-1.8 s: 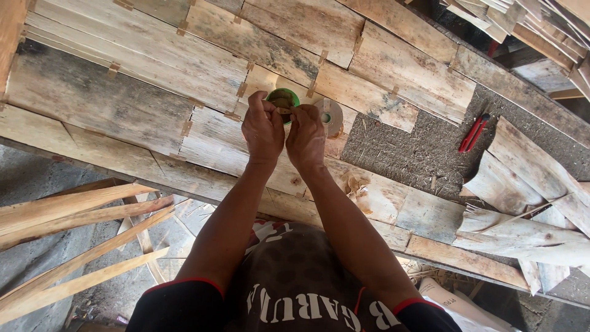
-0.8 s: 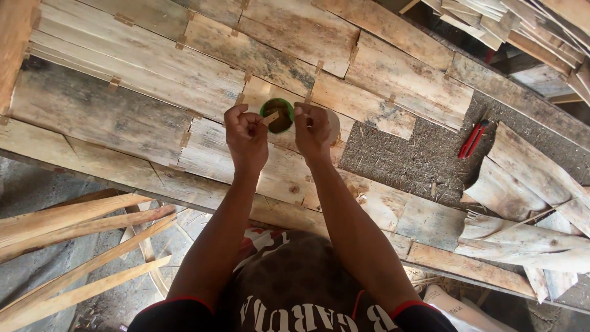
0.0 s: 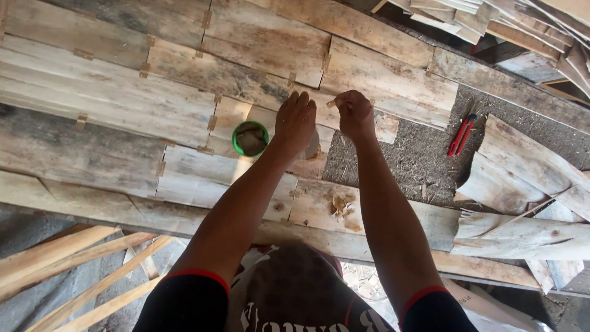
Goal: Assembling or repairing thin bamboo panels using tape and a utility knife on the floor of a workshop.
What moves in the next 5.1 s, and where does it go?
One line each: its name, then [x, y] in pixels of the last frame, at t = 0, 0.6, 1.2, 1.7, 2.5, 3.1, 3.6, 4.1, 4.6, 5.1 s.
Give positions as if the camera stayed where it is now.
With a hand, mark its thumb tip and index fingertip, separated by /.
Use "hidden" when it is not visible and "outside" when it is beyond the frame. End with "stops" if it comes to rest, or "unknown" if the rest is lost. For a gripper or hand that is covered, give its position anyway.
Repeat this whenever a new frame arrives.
short brown tape strip: [333, 103] [323, 99] [320, 97] [317, 92] stops
left hand: [310, 115]/[308, 113] [306, 106]/[308, 87] [305, 107]/[313, 88] [303, 112]/[318, 87] [302, 113]/[317, 90] [299, 115]/[316, 90] [292, 114]/[306, 89] [295, 109]/[304, 90] stops
right hand: [339, 101]/[338, 101] [329, 90]/[328, 88] [322, 86]/[324, 86] [317, 84]/[322, 83] [313, 82]/[327, 83] [314, 87]/[329, 84] [313, 88]/[327, 82] [312, 90]/[327, 82] [312, 89]/[327, 84] [317, 84]/[327, 81]

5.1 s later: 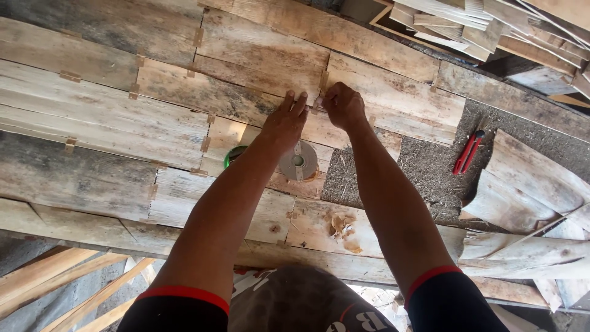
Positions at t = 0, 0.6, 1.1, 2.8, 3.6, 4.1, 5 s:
red utility knife: [468, 151] [468, 151] [468, 151] [468, 151] [485, 142] [485, 147] [364, 80]
left hand: [298, 124]/[306, 105] [298, 122]/[307, 102] [298, 121]/[308, 102] [286, 126]/[315, 102] [303, 119]/[319, 101] [298, 117]/[315, 103] [303, 114]/[312, 101]
right hand: [318, 100]/[329, 97] [315, 97]/[332, 95] [316, 108]/[331, 96] outside [464, 160]/[471, 156] [466, 153]/[470, 154] [348, 84]/[352, 84]

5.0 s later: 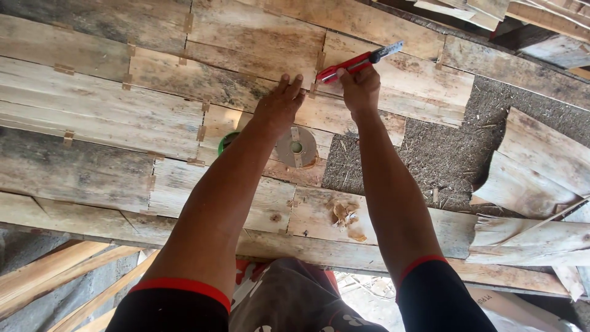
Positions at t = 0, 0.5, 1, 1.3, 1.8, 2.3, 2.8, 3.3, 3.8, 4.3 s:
red utility knife: [355, 65] [349, 62] [349, 62] [354, 62] [352, 63] [347, 60] [339, 66] [340, 67] [339, 67] [343, 61]
left hand: [294, 103]/[303, 90] [288, 104]/[305, 89] [291, 104]/[305, 88] [286, 104]/[303, 87] [288, 103]/[303, 87] [286, 101]/[302, 88] [288, 103]/[301, 90] [285, 107]/[301, 91] stops
right hand: [340, 70]/[344, 70] [333, 70]/[342, 69] [333, 70]/[339, 70] [339, 70]/[348, 71] [335, 70]/[344, 68] [331, 67]/[336, 65] [326, 78]/[330, 76] [328, 80]/[332, 76] [325, 80]/[329, 76] [328, 69]/[333, 67]

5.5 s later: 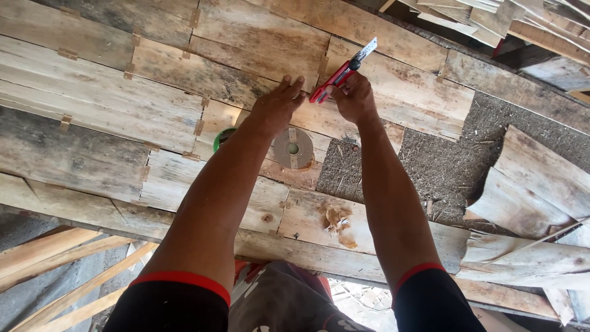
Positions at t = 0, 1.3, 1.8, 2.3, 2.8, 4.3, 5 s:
red utility knife: [340, 75] [414, 217] [408, 215] stops
left hand: [285, 108]/[304, 93] [297, 103]/[305, 93] [293, 144]/[320, 119] [281, 232]/[282, 214] [287, 235]/[283, 218] [227, 153]/[218, 135] [235, 136]/[217, 130]
right hand: [328, 89]/[335, 85] [411, 227]/[424, 225] [381, 224]/[384, 216] [326, 216]/[333, 211] [321, 216]/[321, 215] [243, 154]/[252, 142] [251, 150]/[262, 143]

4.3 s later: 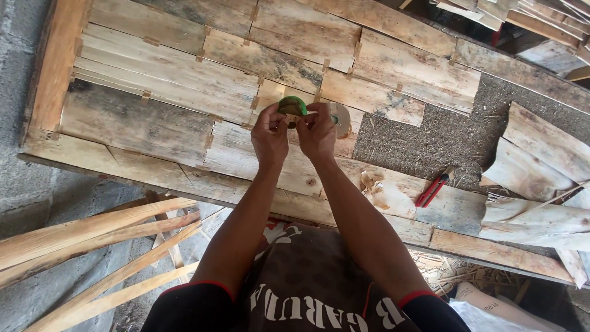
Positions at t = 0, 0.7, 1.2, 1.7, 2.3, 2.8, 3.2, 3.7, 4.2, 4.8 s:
short brown tape strip: [300, 116] [296, 116] [291, 116] [291, 114] [291, 114] [286, 111] [284, 113] [299, 93] [357, 65] [367, 54]
left hand: [285, 119]/[278, 104] [287, 109]/[268, 108] [281, 115]/[272, 104] [287, 114]/[279, 101] [288, 114]/[274, 106] [282, 111]/[273, 100] [278, 114]/[268, 102] [293, 94]/[280, 82] [330, 57]/[332, 47] [348, 45]/[351, 15]
right hand: [299, 119]/[306, 109] [304, 118]/[313, 111] [300, 118]/[311, 106] [301, 115]/[311, 104] [320, 114]/[324, 103] [290, 111]/[306, 105] [293, 111]/[303, 109] [308, 94]/[307, 95] [367, 67]/[366, 68] [366, 59]/[368, 52]

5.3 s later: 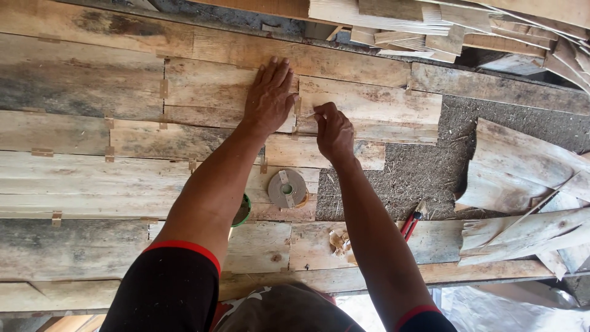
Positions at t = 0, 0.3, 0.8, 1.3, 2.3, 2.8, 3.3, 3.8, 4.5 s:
small green cup with sponge: [242, 210] [242, 210] [242, 210] [242, 210] [242, 210] [242, 210] [242, 210] [242, 210] [288, 180]
short brown tape strip: [310, 115] [313, 106] [299, 76] [298, 71] [297, 70] [297, 77] stops
right hand: [318, 113]/[320, 110] [320, 101]/[323, 101] [306, 71]/[304, 69] [299, 66]/[302, 65] [299, 60]/[309, 60] [294, 78]/[310, 59] [312, 72]/[317, 64] [251, 225]/[258, 180] [275, 196]/[297, 159]

